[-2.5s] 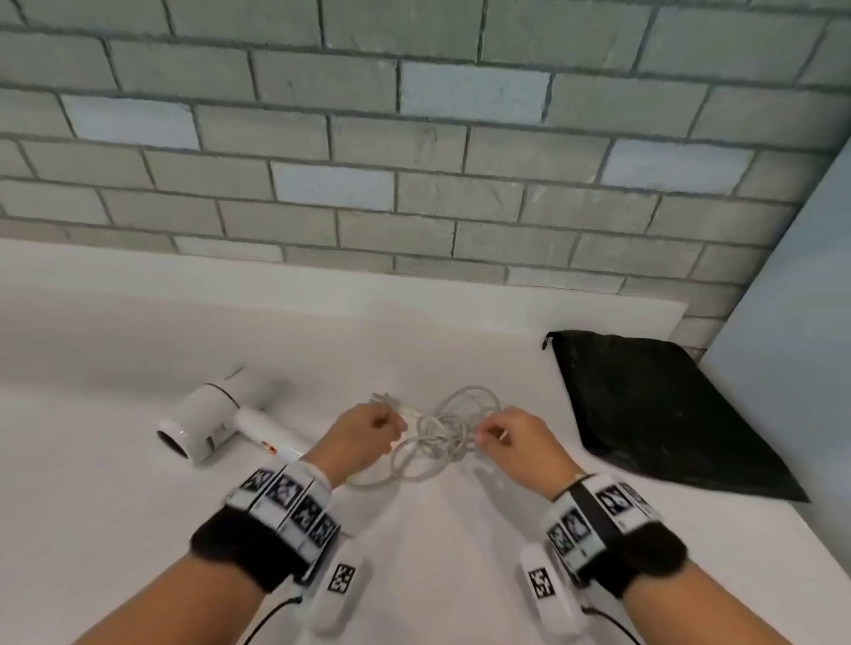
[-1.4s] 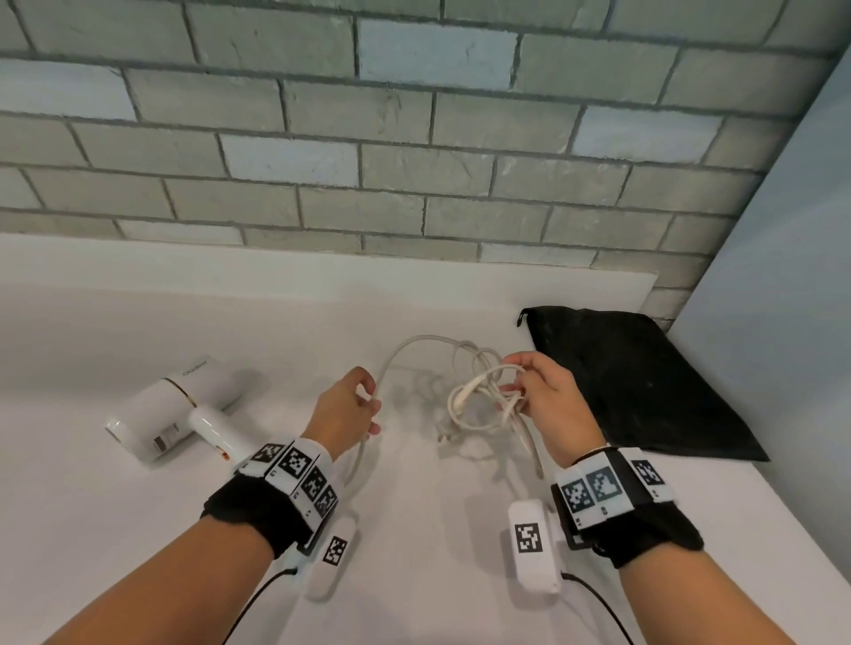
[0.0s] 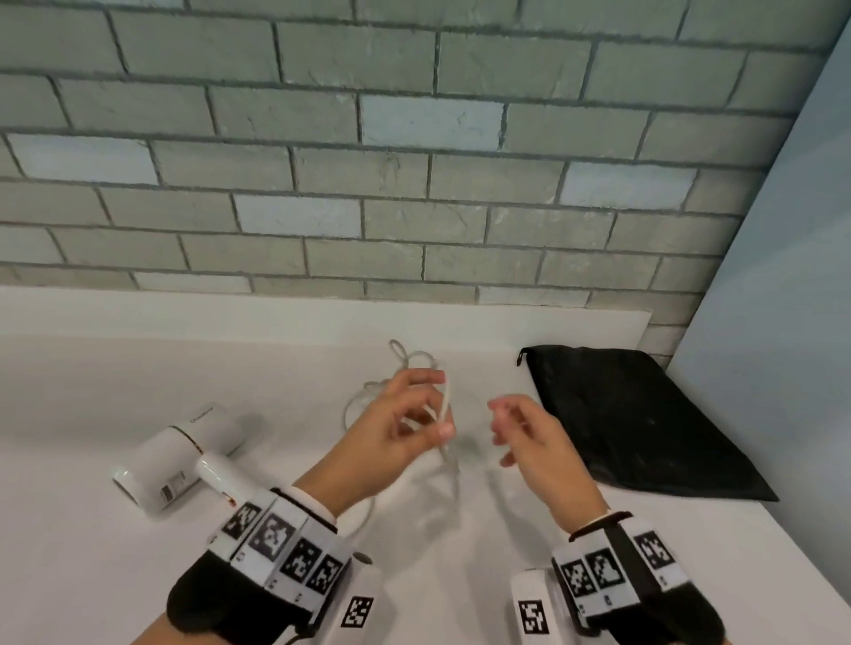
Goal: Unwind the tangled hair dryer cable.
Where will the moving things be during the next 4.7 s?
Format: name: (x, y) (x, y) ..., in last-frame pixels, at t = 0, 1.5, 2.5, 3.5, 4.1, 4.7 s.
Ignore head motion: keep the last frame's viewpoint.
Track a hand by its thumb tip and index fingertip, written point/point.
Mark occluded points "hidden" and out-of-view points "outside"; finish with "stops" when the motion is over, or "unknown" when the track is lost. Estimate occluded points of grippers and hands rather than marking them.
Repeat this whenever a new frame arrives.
white hair dryer power cord: (406, 402) (441, 395) (406, 401) (442, 437) (421, 420) (470, 421)
left hand: (462, 423)/(450, 422) (437, 381)/(428, 392) (353, 308)/(365, 326) (400, 398)/(463, 315) (283, 245)/(295, 274) (347, 307)/(362, 324)
right hand: (495, 410)/(485, 412) (463, 390)/(453, 383) (455, 428)/(480, 427) (448, 438)/(453, 421) (485, 446)/(498, 453) (498, 401)/(490, 399)

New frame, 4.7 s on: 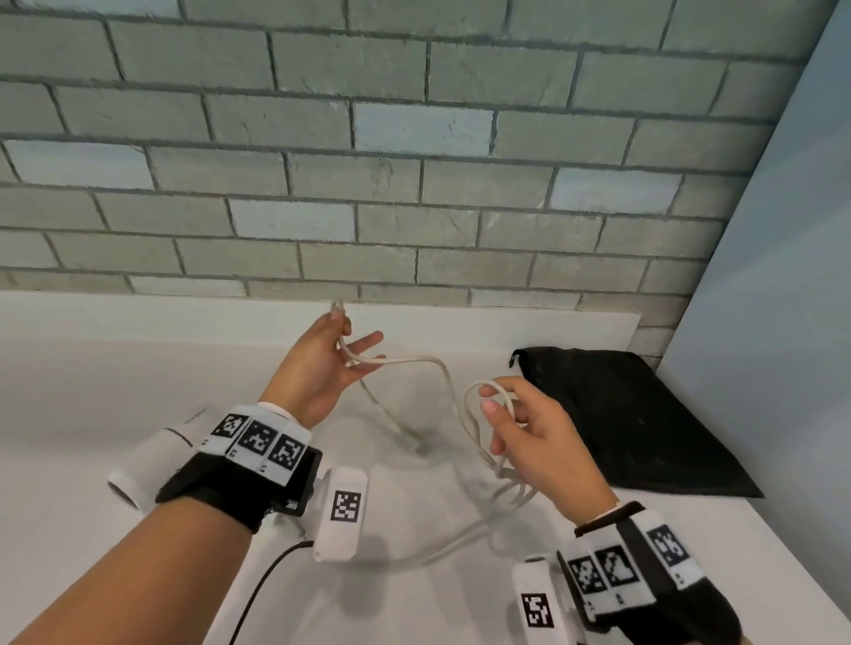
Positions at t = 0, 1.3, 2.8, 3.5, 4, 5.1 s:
white hair dryer power cord: (459, 419) (418, 457) (438, 438) (435, 438) (430, 426) (408, 448)
left hand: (339, 308)/(353, 325) (446, 385)/(450, 421) (371, 345)/(376, 377) (378, 358)/(398, 374) (344, 343)/(357, 372) (339, 369)/(295, 351)
right hand: (485, 400)/(478, 397) (414, 452)/(410, 425) (529, 410)/(524, 323) (489, 301)/(482, 317) (539, 307)/(533, 307) (418, 424)/(418, 428)

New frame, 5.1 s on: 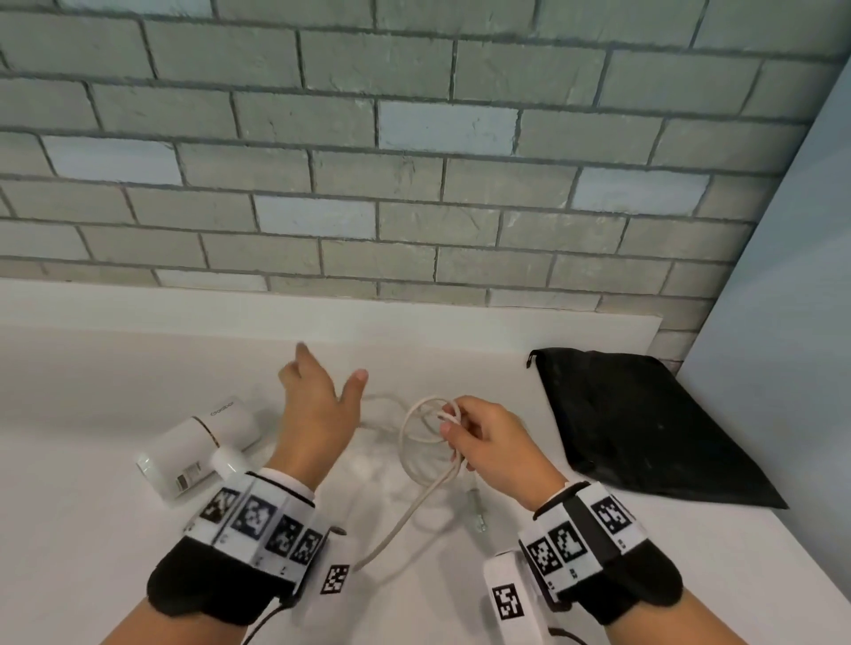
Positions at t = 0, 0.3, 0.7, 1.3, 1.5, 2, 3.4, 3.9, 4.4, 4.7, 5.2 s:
white hair dryer power cord: (429, 446) (428, 446) (444, 450) (422, 429) (421, 435) (400, 424) (407, 365) (512, 346) (414, 337) (459, 351) (439, 385)
left hand: (363, 365)/(319, 346) (433, 423)/(419, 416) (444, 419)/(444, 406) (388, 368)/(384, 389) (412, 372)/(404, 392) (365, 372)/(367, 392) (414, 359)/(409, 369) (437, 390)/(461, 428) (387, 313)/(395, 321) (369, 322)/(380, 337) (403, 302)/(419, 314)
right hand: (440, 421)/(440, 425) (444, 432)/(438, 367) (463, 433)/(440, 378) (522, 432)/(527, 383) (454, 416)/(429, 368) (551, 291)/(540, 302) (459, 365)/(440, 372) (568, 259)/(553, 256) (462, 435)/(463, 434) (541, 305)/(543, 315) (467, 299)/(458, 260)

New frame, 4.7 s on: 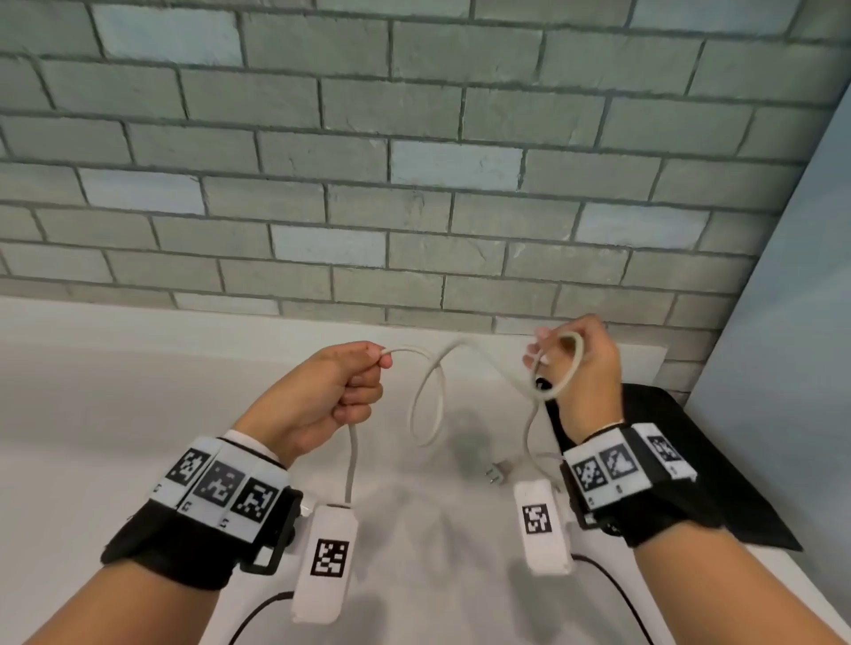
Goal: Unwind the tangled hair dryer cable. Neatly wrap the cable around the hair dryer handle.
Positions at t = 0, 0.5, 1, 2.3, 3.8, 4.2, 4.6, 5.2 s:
white hair dryer: (220, 469) (220, 469) (220, 469) (384, 540) (338, 485) (322, 498) (322, 507) (333, 505)
white hair dryer power cord: (465, 379) (445, 412) (462, 374) (468, 284) (421, 458) (414, 394) (404, 374) (377, 394)
left hand: (379, 349)/(389, 364) (412, 330)/(427, 343) (401, 491)/(400, 490) (376, 319)/(381, 362) (319, 307)/(340, 323) (395, 337)/(405, 372) (396, 349)/(443, 369) (393, 351)/(442, 336)
right hand: (545, 335)/(547, 345) (474, 329)/(466, 291) (492, 280)/(472, 290) (529, 318)/(522, 320) (436, 455)/(425, 445) (435, 385)/(431, 385) (436, 319)/(456, 348) (406, 366)/(384, 360)

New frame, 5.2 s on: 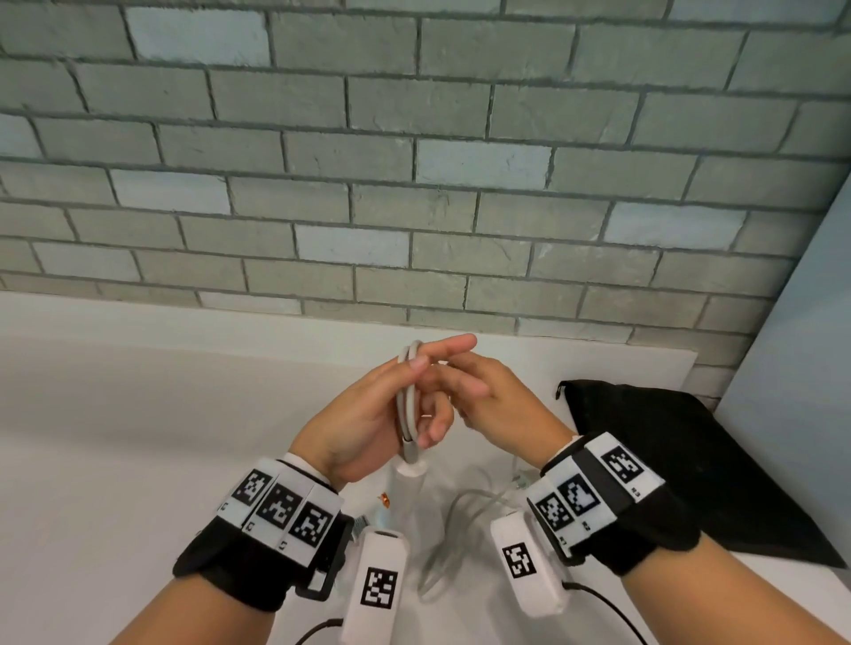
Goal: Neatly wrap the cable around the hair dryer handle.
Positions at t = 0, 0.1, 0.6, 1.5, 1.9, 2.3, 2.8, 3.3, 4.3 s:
white hair dryer: (399, 525) (396, 516) (371, 494) (399, 522) (415, 538) (370, 502) (363, 485) (368, 514) (379, 511)
white hair dryer power cord: (411, 399) (403, 393) (400, 379) (432, 353) (398, 380) (373, 353) (415, 351) (430, 394) (434, 357)
left hand: (431, 357)/(480, 341) (413, 344)/(465, 338) (336, 297)/(334, 258) (441, 360)/(433, 406) (410, 322)/(413, 365) (372, 297)/(389, 336) (432, 332)/(432, 378) (457, 373)/(441, 423) (429, 320)/(431, 389)
right hand: (437, 371)/(415, 364) (442, 390)/(427, 380) (468, 472)/(464, 484) (474, 251)/(478, 272) (409, 410)/(416, 409) (436, 495)/(419, 469) (480, 350)/(481, 353) (447, 334)/(439, 348) (469, 323)/(459, 330)

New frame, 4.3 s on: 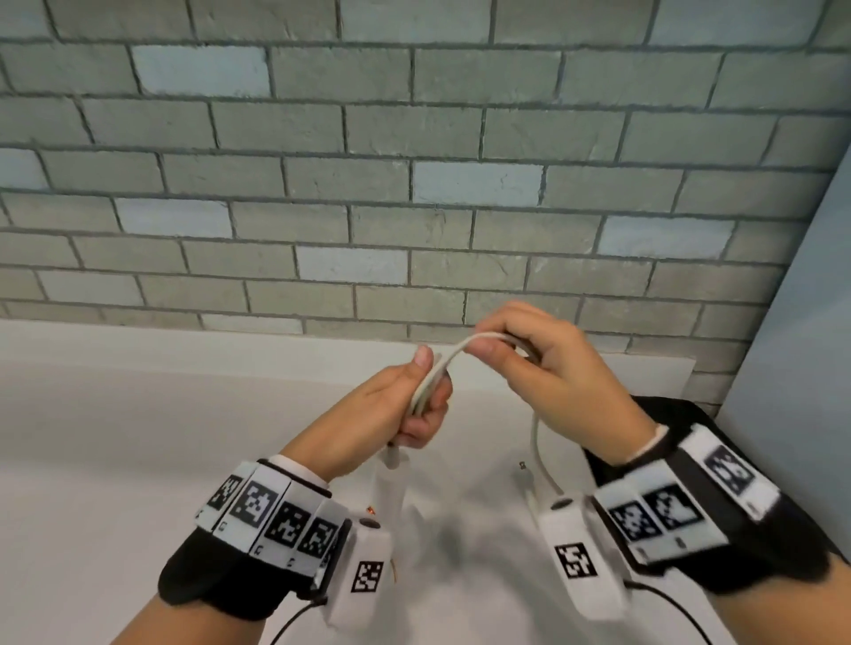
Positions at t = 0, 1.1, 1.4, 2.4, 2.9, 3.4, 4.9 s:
white hair dryer: (387, 529) (407, 538) (406, 540) (381, 517) (391, 502) (399, 515) (413, 526)
white hair dryer power cord: (436, 375) (445, 393) (444, 393) (409, 370) (396, 361) (415, 373) (431, 373)
left hand: (430, 340)/(434, 407) (426, 355)/(432, 384) (429, 353)/(431, 385) (385, 329)/(383, 357) (376, 325)/(376, 351) (395, 333)/(400, 362) (401, 333)/(413, 361)
right hand: (469, 342)/(459, 348) (468, 358)/(442, 376) (453, 384)/(437, 377) (547, 401)/(535, 417) (558, 417)/(551, 434) (474, 396)/(466, 396) (481, 420)/(476, 415)

